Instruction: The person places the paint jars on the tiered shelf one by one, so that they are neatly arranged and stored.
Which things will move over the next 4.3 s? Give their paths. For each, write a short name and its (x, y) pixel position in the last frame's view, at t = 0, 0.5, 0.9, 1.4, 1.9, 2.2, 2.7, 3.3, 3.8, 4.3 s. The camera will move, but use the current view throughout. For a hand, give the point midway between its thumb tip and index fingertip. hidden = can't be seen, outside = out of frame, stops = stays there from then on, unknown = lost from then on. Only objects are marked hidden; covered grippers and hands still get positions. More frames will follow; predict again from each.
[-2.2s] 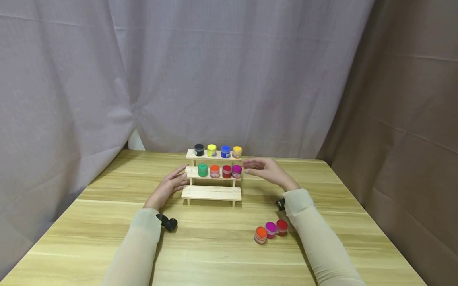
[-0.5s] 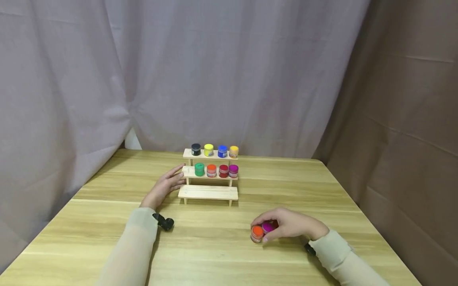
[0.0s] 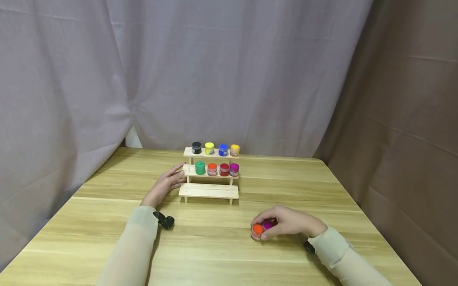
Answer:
orange paint jar: (257, 232) (253, 227) (250, 223) (243, 212) (242, 207) (241, 204) (230, 196) (211, 195) (202, 194) (201, 190)
magenta paint jar: (268, 226) (265, 221) (264, 217) (260, 213) (260, 213) (260, 213) (260, 213) (251, 208) hidden hidden
right hand: (265, 230) (261, 227) (257, 223) (250, 212) (248, 208) (247, 203) (237, 197) (218, 197) (209, 195) (208, 191)

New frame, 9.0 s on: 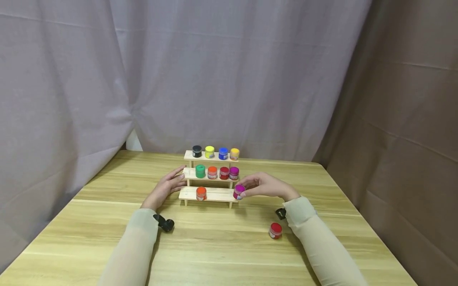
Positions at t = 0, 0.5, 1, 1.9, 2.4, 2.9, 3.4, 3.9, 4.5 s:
magenta paint jar: (239, 191) (221, 195) (216, 193) stops
right hand: (246, 191) (228, 195) (223, 194) (240, 187) (257, 194) (275, 212) (281, 221) (280, 218) (278, 223)

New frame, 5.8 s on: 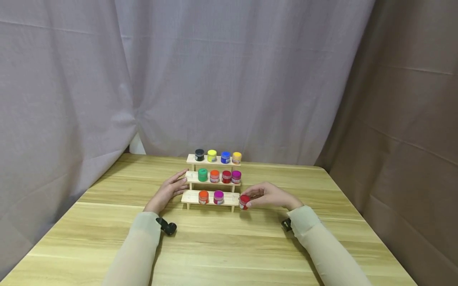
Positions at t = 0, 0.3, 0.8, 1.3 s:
red paint jar: (244, 202) (239, 201) (235, 198) (233, 198)
right hand: (252, 200) (246, 199) (242, 197) (240, 198)

